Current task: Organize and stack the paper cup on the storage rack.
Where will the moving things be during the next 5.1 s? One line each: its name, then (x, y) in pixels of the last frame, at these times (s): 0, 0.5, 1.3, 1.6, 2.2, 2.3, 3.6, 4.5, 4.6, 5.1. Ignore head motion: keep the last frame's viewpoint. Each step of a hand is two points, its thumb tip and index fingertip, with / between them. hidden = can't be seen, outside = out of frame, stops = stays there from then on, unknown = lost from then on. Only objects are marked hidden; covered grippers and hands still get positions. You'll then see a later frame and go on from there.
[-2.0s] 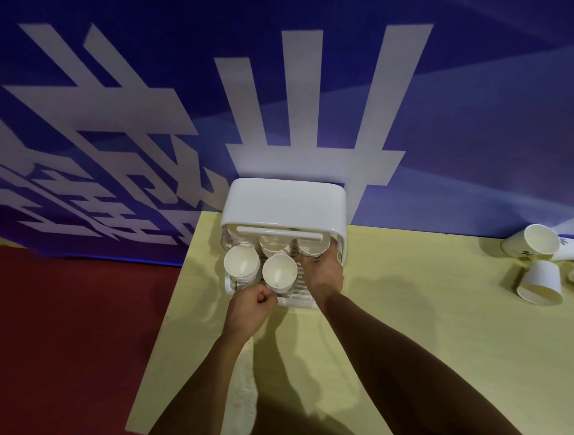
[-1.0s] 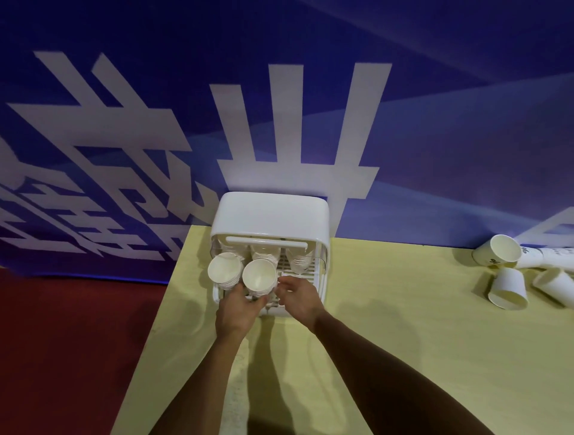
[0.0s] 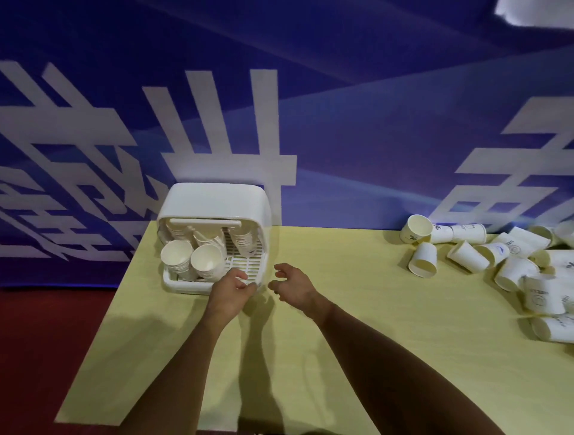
white paper cup with cartoon print: (423, 259) (423, 259) (423, 259) (427, 255) (420, 253) (415, 252) (248, 249) (243, 256) (243, 257) hidden
white paper cup: (468, 257) (468, 257) (468, 257) (461, 255) (440, 271) (435, 268) (296, 279) (283, 271) (273, 270) (243, 250)
left hand: (256, 286)/(249, 281) (380, 296)/(367, 290) (444, 274)/(413, 259) (440, 266)/(411, 253) (428, 265)/(404, 255) (422, 263)/(399, 252) (249, 264)/(246, 234) (272, 274)/(267, 247) (277, 280)/(270, 249) (253, 258)/(235, 233)
right hand: (270, 284)/(275, 267) (392, 296)/(388, 282) (467, 267)/(473, 252) (470, 265)/(476, 248) (448, 276)/(459, 268) (440, 273)/(453, 268) (289, 288)/(300, 272) (277, 282)/(289, 264) (269, 282)/(281, 262) (285, 294)/(286, 278)

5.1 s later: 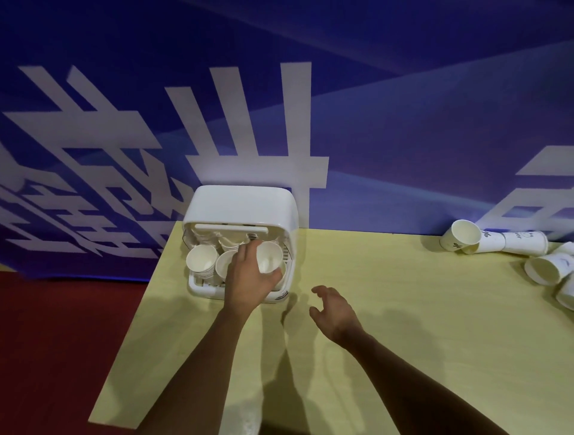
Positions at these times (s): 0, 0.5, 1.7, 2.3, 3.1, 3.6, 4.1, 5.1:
white paper cup: (268, 257) (272, 266) (272, 268) (272, 268) (272, 268) hidden hidden hidden
white paper cup with black print: (461, 236) (461, 236) (461, 236) (465, 235) (381, 245) (280, 254) (270, 262) hidden
white paper cup with percent sign: (490, 241) (490, 241) (490, 241) (482, 247) (421, 256) (340, 278) (341, 286) (273, 259)
left hand: (279, 268)/(260, 240) (281, 270)/(267, 248) (471, 264)/(450, 237) (490, 241)/(457, 223) (399, 259)/(371, 230) (296, 265)/(270, 243) (280, 274)/(256, 248) (286, 276)/(266, 248)
right hand: (312, 307)/(314, 288) (329, 309)/(331, 293) (515, 280)/(508, 255) (491, 255)/(484, 240) (426, 270)/(436, 253) (344, 295)/(352, 275) (338, 298)/(352, 285) (326, 295)/(328, 270)

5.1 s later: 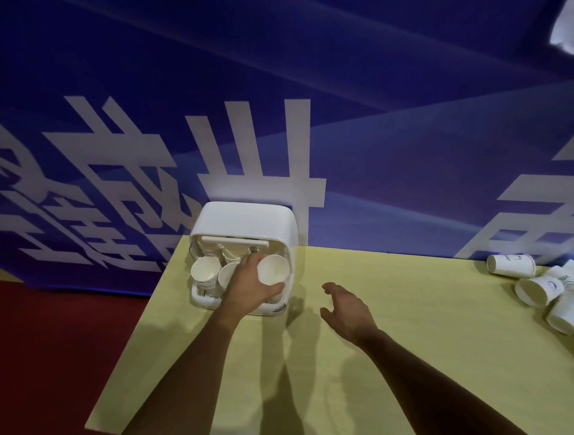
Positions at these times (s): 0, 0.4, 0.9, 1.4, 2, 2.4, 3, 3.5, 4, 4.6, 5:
white paper cup with Dear print: outside outside outside outside outside outside outside (556, 359) (395, 310) (263, 270) (271, 271)
white paper cup with HELLO smiley: outside outside outside outside outside outside outside outside (444, 320) (327, 297) (320, 298)
left hand: (284, 287)/(266, 260) (278, 282)/(258, 257) (277, 286)/(264, 261) (314, 290)/(309, 276) (500, 351)/(483, 330) outside outside (566, 378)/(536, 347) (402, 329)/(378, 303) (275, 290)/(249, 269) (275, 291)/(260, 265)
right hand: (321, 307)/(324, 284) (329, 315)/(328, 295) (338, 321)/(339, 302) (365, 320)/(366, 302) (557, 366)/(555, 345) outside outside outside (443, 342)/(469, 330) (324, 307)/(341, 286) (313, 306)/(334, 285)

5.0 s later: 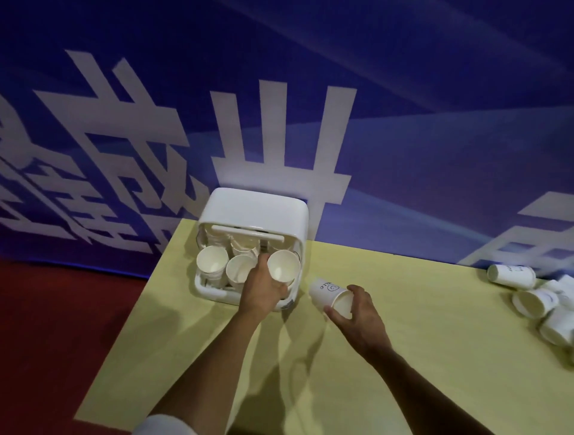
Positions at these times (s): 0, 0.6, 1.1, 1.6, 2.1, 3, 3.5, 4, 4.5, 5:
white paper cup with HELLO smiley: (332, 298) (307, 272) (288, 264) (284, 267) (284, 275) stops
white paper cup with Dear print: (560, 326) (560, 326) (560, 326) (560, 326) (560, 326) (560, 326) (560, 326) (567, 325) outside (495, 326)
white paper cup with HELLO smiley: outside outside outside outside outside outside outside outside outside (495, 327)
left hand: (287, 288)/(272, 259) (298, 293)/(294, 252) (296, 284)/(284, 250) (291, 283)/(277, 254) (298, 286)/(291, 273) (485, 365)/(455, 333) outside/(542, 336) outside/(546, 321) outside/(548, 320) (496, 340)/(461, 309)
right hand: (328, 307)/(349, 287) (303, 278)/(323, 254) (307, 281)/(320, 261) (323, 300)/(330, 282) (330, 314)/(335, 294) (519, 364)/(531, 341) outside outside outside (517, 330)/(522, 311)

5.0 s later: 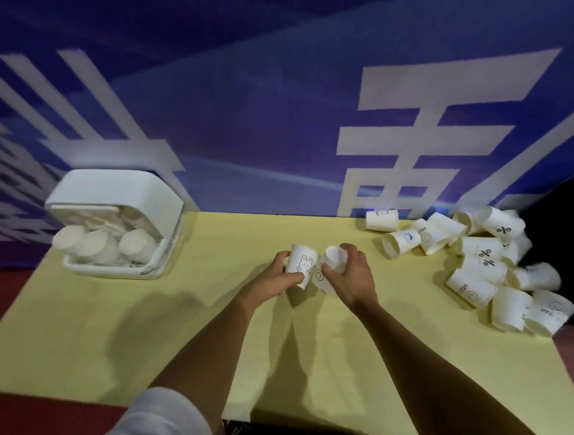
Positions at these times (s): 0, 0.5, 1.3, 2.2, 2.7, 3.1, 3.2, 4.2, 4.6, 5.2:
white paper cup with Dear print: (301, 265) (164, 266) (94, 230) (71, 240) (71, 240) (71, 240) (71, 240) hidden hidden hidden
white paper cup with HELLO smiley: (331, 268) (209, 270) (178, 255) (155, 245) (110, 230) (117, 230) (120, 230) (135, 240) stops
left hand: (301, 277)/(292, 254) (182, 271)/(170, 251) (126, 243)/(102, 220) (126, 239)/(136, 243) (106, 244)/(93, 224) (113, 242)/(90, 219) (115, 243)/(93, 219) (167, 254)/(165, 249) (280, 278)/(277, 271) (448, 300)/(445, 281)
right hand: (323, 265)/(340, 248) (185, 272)/(200, 248) (162, 266)/(184, 255) (135, 257)/(156, 249) (142, 276)/(156, 250) (154, 278)/(165, 257) (154, 276)/(166, 257) (187, 270)/(199, 254) (311, 287)/(321, 271) (482, 315)/(500, 307)

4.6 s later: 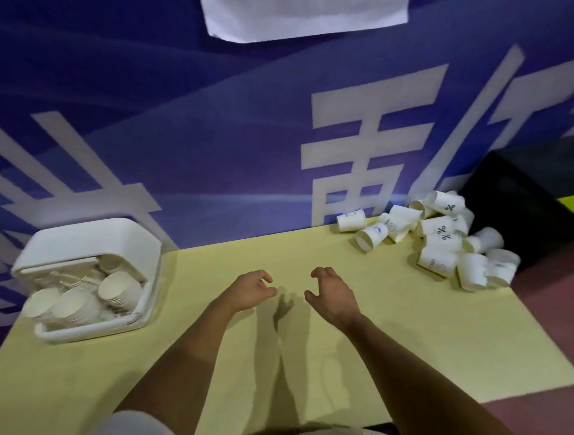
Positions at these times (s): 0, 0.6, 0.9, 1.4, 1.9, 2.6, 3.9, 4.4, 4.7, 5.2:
white paper cup with HELLO smiley: (438, 260) (438, 260) (443, 262) (431, 271) (379, 269) (220, 294) (108, 278) (112, 279) (116, 287) (123, 287)
white paper cup with Dear print: (473, 271) (473, 271) (474, 269) (459, 273) (404, 268) (252, 281) (170, 291) (167, 295) (164, 302) (169, 300)
left hand: (277, 288)/(271, 284) (425, 273)/(418, 258) (442, 273)/(439, 249) (436, 276)/(432, 255) (387, 275)/(374, 256) (219, 308)/(209, 284) (106, 291)/(83, 277) (112, 296)/(88, 282) (113, 304)/(93, 289) (122, 302)/(103, 285)
right hand: (307, 289)/(312, 273) (454, 279)/(466, 269) (479, 276)/(494, 281) (459, 277)/(474, 282) (410, 280)/(420, 274) (234, 299)/(253, 281) (145, 312)/(163, 286) (143, 317)/(161, 291) (138, 324)/(156, 298) (144, 322)/(160, 297)

